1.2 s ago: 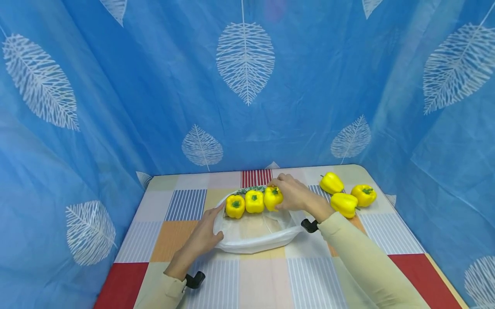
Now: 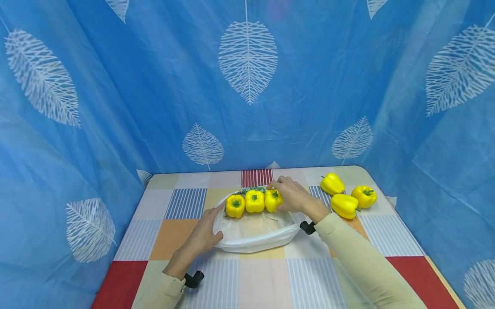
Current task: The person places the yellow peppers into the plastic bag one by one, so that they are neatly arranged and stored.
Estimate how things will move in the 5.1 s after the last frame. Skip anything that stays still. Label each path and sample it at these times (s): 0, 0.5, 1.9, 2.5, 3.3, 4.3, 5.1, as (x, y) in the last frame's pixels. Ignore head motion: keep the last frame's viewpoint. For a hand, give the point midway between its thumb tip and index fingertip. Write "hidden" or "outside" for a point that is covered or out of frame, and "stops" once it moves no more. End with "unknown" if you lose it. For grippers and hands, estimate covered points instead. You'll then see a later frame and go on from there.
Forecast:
right hand: (273, 201) (273, 201) (275, 200) (276, 199) (276, 199) (301, 179) (322, 178)

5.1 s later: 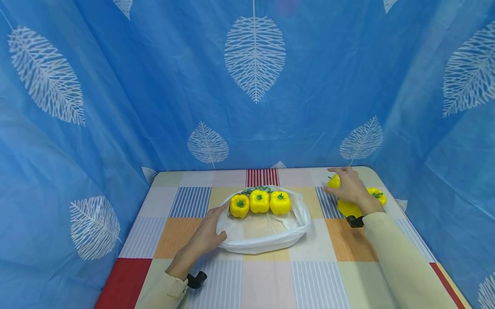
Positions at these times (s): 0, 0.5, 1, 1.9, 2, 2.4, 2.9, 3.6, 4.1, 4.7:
yellow bell pepper: (336, 183) (336, 183) (330, 183) (325, 182) (324, 182) (321, 179) (316, 179) (308, 180) (302, 182) (293, 184)
right hand: (329, 180) (333, 182) (328, 185) (324, 180) (323, 180) (320, 178) (314, 176) (306, 178) (301, 182) (292, 185)

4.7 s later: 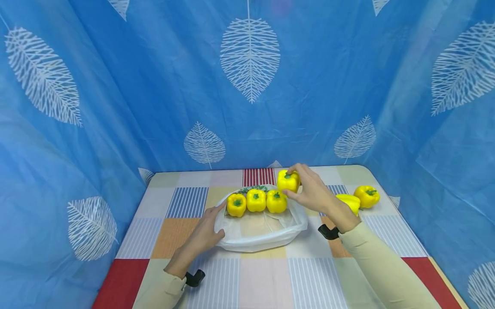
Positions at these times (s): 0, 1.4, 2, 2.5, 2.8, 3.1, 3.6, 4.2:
yellow bell pepper: (288, 181) (268, 190) (257, 198) (247, 209) (241, 216) (238, 219) (237, 222) (234, 226)
right hand: (288, 183) (268, 187) (255, 198) (245, 209) (239, 215) (236, 218) (236, 222) (233, 226)

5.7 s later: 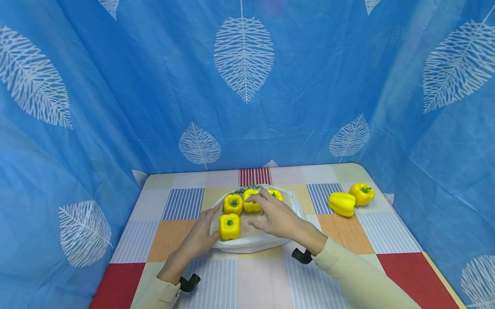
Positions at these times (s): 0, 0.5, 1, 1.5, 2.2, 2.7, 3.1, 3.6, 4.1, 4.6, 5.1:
yellow bell pepper: (342, 203) (342, 203) (342, 203) (342, 203) (342, 202) (344, 202) (343, 204) (340, 205) (332, 204) (322, 198) (314, 193)
right hand: (250, 213) (279, 203) (305, 195) (325, 194) (343, 196) (346, 202) (346, 205) (342, 206) (335, 204) (327, 198) (320, 193)

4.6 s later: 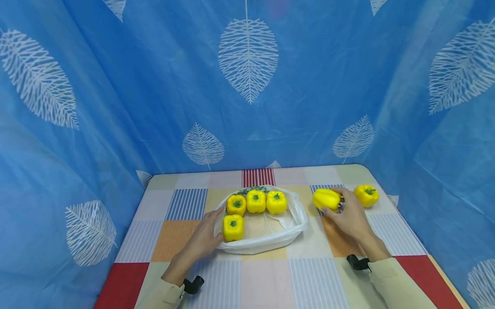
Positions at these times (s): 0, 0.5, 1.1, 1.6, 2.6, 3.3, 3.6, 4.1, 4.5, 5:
yellow bell pepper: (326, 200) (319, 195) (310, 193) (304, 193) (289, 200) (277, 204) (271, 205) (264, 209) (259, 212) (255, 217)
right hand: (331, 200) (323, 194) (317, 192) (309, 192) (291, 198) (277, 202) (271, 204) (262, 210) (257, 213) (254, 218)

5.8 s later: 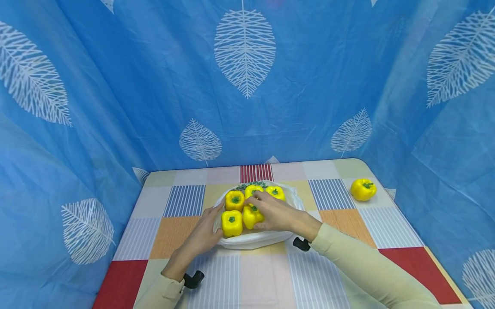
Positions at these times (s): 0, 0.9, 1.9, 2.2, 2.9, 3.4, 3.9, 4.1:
right hand: (251, 218) (250, 222) (250, 219) (252, 218) (260, 207) (268, 201) (283, 195) (289, 192)

